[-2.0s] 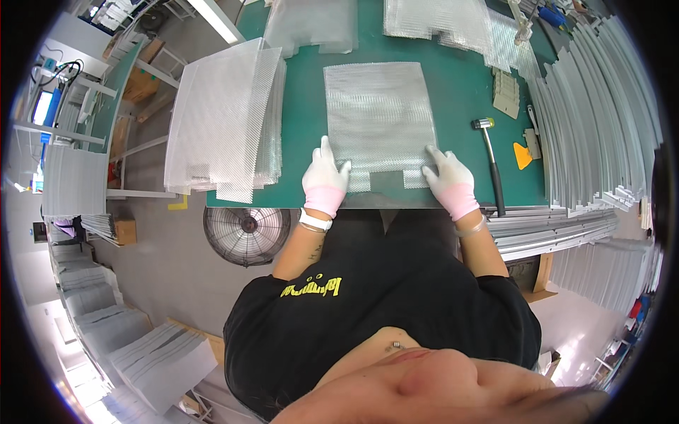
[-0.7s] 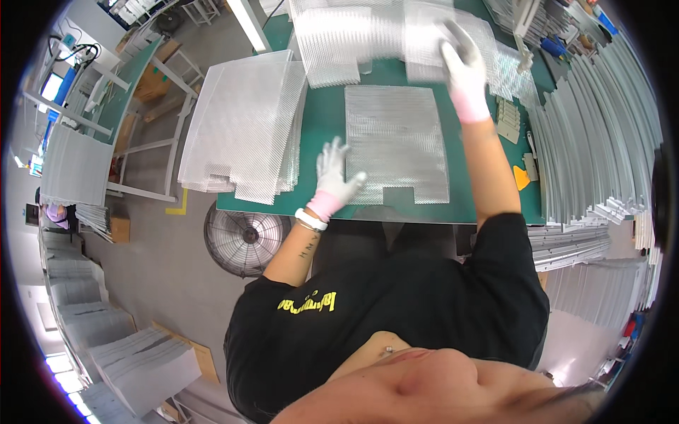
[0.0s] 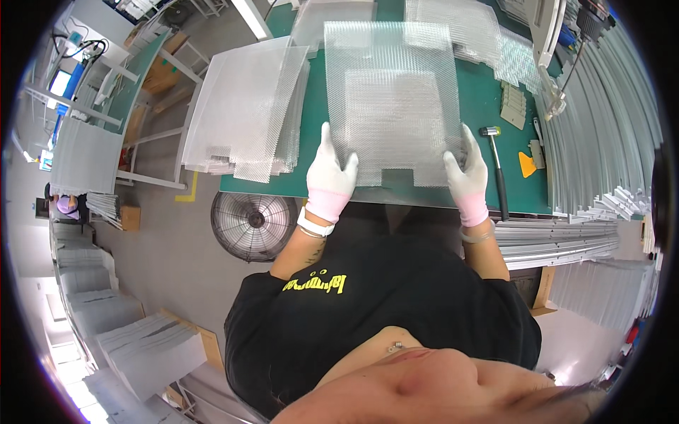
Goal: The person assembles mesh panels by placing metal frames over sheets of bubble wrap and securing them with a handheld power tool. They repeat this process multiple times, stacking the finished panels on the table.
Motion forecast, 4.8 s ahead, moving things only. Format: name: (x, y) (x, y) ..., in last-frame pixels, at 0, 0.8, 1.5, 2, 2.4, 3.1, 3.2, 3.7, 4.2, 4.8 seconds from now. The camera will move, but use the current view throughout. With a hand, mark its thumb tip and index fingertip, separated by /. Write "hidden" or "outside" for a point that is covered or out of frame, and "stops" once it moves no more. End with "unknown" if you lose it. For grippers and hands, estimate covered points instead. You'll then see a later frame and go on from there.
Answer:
stack of notched mesh sheets: (393, 129) (393, 129) (393, 129) (393, 129) (393, 129) (393, 129) (393, 129) (391, 128) (383, 130) (378, 130)
fine flat mesh sheet: hidden hidden hidden hidden hidden (447, 125) (472, 132) (504, 122) stops
corrugated mesh sheet: (393, 101) (394, 116) (376, 103) (394, 123) (392, 128) (392, 128) (392, 128) (391, 127) (382, 128) (370, 117)
left hand: (357, 157)/(323, 125) (367, 159)/(340, 132) (272, 156)/(246, 135) (193, 140)/(169, 126) (341, 183)/(321, 159) (340, 173)/(329, 157) (340, 173)/(328, 155) (349, 157)/(330, 134) (332, 155)/(329, 134) (313, 163)/(311, 145)
right hand: (449, 154)/(463, 127) (443, 157)/(456, 127) (444, 164)/(455, 137) (427, 183)/(439, 149) (444, 167)/(439, 142) (490, 160)/(497, 138) (513, 166)/(522, 148) (510, 172)/(518, 156) (444, 160)/(454, 137) (442, 158)/(440, 139)

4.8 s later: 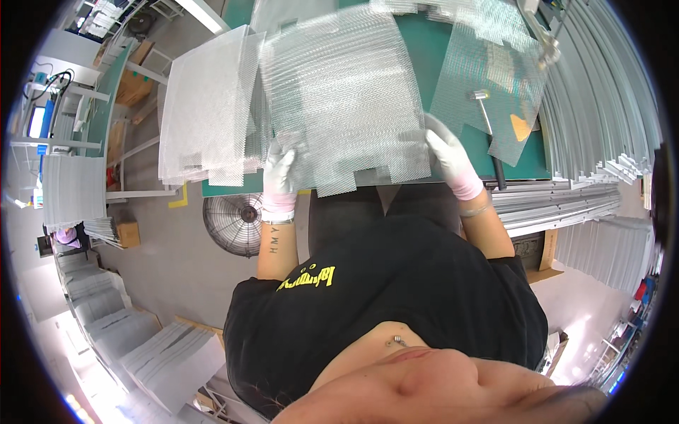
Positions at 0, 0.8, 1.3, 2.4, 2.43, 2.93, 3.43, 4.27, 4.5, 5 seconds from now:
stack of notched mesh sheets: (355, 108) (361, 116) stops
corrugated mesh sheet: (345, 95) (360, 114) (360, 117) (371, 104) (374, 106) (411, 54) (412, 23) stops
left hand: (291, 153)/(287, 134) (324, 161)/(308, 134) (324, 161)/(310, 137) (305, 150)/(291, 135) (306, 150)/(292, 134) (345, 173)/(319, 140) (327, 161)/(305, 136) (340, 164)/(315, 137) stops
right hand: (427, 131)/(424, 110) (417, 143)/(429, 114) (415, 144)/(427, 115) (439, 127)/(444, 100) (441, 126)/(446, 99) (487, 94)/(492, 67) (446, 87)/(458, 63) (413, 147)/(421, 113) (414, 147)/(418, 118) (415, 140)/(418, 121)

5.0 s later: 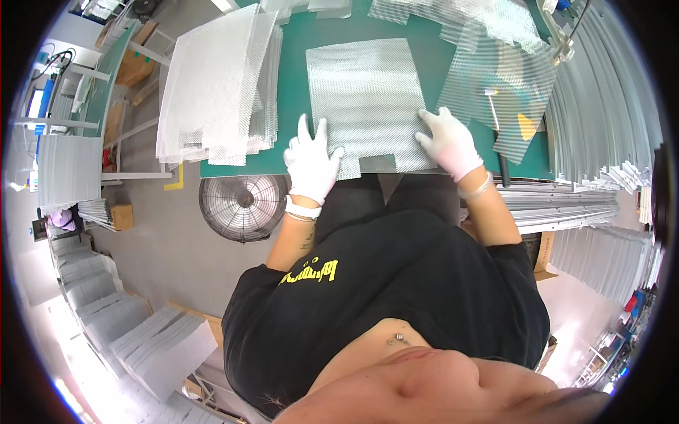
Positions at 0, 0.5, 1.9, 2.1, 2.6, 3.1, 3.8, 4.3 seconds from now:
fine flat mesh sheet: (496, 89) (496, 89) (496, 89) (496, 89) (494, 83) (512, 96) (375, 114) (374, 85)
corrugated mesh sheet: (430, 11) outside (368, 101) (367, 101) (372, 100) (372, 100) hidden hidden
left hand: (340, 151)/(322, 121) (340, 145)/(327, 117) (337, 147)/(309, 120) (337, 147)/(309, 120) (338, 146)/(326, 118) (342, 135)/(328, 109) (343, 146)/(306, 117) (341, 149)/(300, 116)
right hand: (422, 130)/(425, 111) (461, 6)/(484, 2) (419, 138)/(428, 108) (417, 138)/(424, 112) (505, 129)/(534, 119) (560, 137)/(594, 128) (425, 137)/(435, 108) (436, 135)/(448, 102)

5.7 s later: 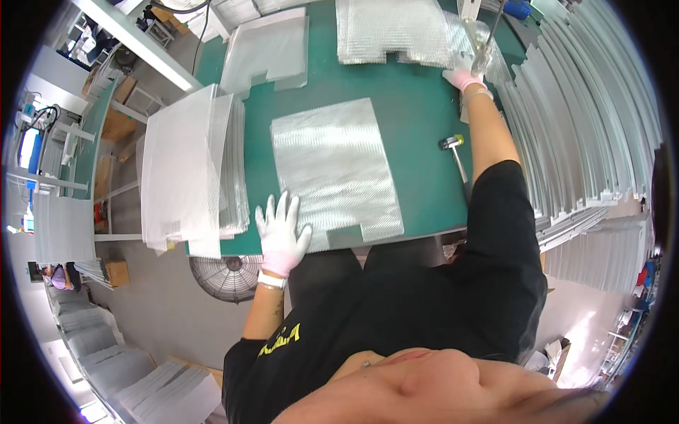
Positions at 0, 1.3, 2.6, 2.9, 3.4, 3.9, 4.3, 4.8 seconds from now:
stack of notched mesh sheets: (334, 172) (334, 172) (336, 171) (338, 171) (342, 181) (341, 200) stops
coarse shiny mesh sheet: (475, 48) (470, 32) (335, 171) (337, 170) (342, 182) (341, 200) stops
gray-green plastic latch: hidden hidden hidden (477, 124) (479, 113) (414, 229) (362, 265) (361, 265)
left hand: (308, 228)/(295, 196) (308, 212)/(294, 189) (315, 216)/(288, 189) (315, 216)/(291, 190) (316, 232)/(303, 197) (334, 268)/(347, 266) (337, 255)/(345, 251) (341, 257)/(344, 251)
right hand: (449, 67)/(456, 60) (494, 2)/outside (387, 204)/(401, 168) (387, 206)/(396, 179) (478, 118)/(480, 96) (423, 222)/(425, 214) (371, 258)/(360, 255) (367, 259)/(359, 256)

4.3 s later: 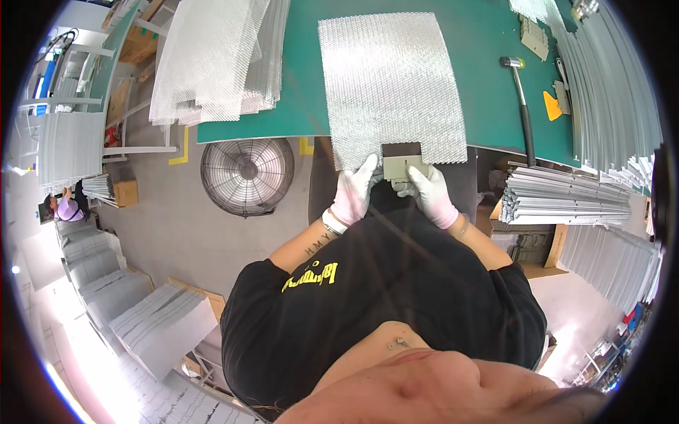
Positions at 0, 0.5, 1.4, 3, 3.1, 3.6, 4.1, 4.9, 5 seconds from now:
stack of notched mesh sheets: (390, 87) (391, 88) (388, 88) (408, 103) (406, 101) (417, 68) (437, 75) stops
coarse shiny mesh sheet: (390, 87) (391, 88) (388, 88) (408, 103) (406, 101) (417, 68) (437, 75) stops
gray-green plastic latch: (404, 169) (403, 168) (397, 174) (447, 176) (441, 178) (431, 124) (442, 133) stops
left hand: (373, 156)/(382, 154) (376, 161)/(380, 156) (388, 167)/(393, 172) (442, 161)/(458, 129) (443, 163)/(459, 131) (442, 167)/(455, 158) (478, 196)/(488, 192) (449, 235)/(453, 227) (448, 237)/(451, 229)
right hand: (410, 168)/(397, 164) (406, 168)/(396, 165) (421, 156)/(411, 166) (452, 162)/(443, 164) (458, 162)/(444, 159) (409, 200)/(406, 171) (443, 212)/(443, 199) (430, 232)/(437, 196) (428, 232)/(434, 191)

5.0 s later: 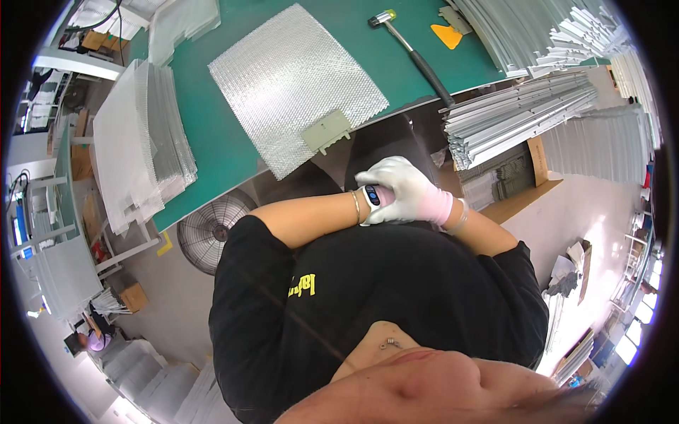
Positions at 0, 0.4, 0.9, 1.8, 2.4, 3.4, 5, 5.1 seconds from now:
stack of notched mesh sheets: (296, 89) (296, 89) (296, 89) (296, 89) (291, 95) (269, 54) (260, 41) (257, 41)
coarse shiny mesh sheet: (296, 89) (296, 89) (296, 89) (296, 89) (291, 95) (269, 54) (260, 41) (257, 41)
gray-green plastic latch: (326, 130) (326, 130) (326, 130) (326, 130) (291, 155) (283, 98) (304, 118) (302, 121)
bendable metal frame strip: hidden hidden (512, 107) (343, 244) (393, 172) (394, 175) (407, 169) (406, 169)
left hand: (410, 211)/(411, 203) (340, 142)/(339, 111) (359, 185)/(365, 169) (244, 195)/(270, 195) (342, 142)/(352, 125) (330, 68)/(347, 65) (230, 150)/(208, 129) (231, 157)/(201, 135)
right hand: (376, 221)/(363, 181) (472, 142)/(467, 137) (457, 139)/(450, 133) (535, 43)/(507, 43) (369, 122)/(367, 97) (377, 120)/(366, 96) (375, 87)/(364, 77) (377, 89)/(365, 76)

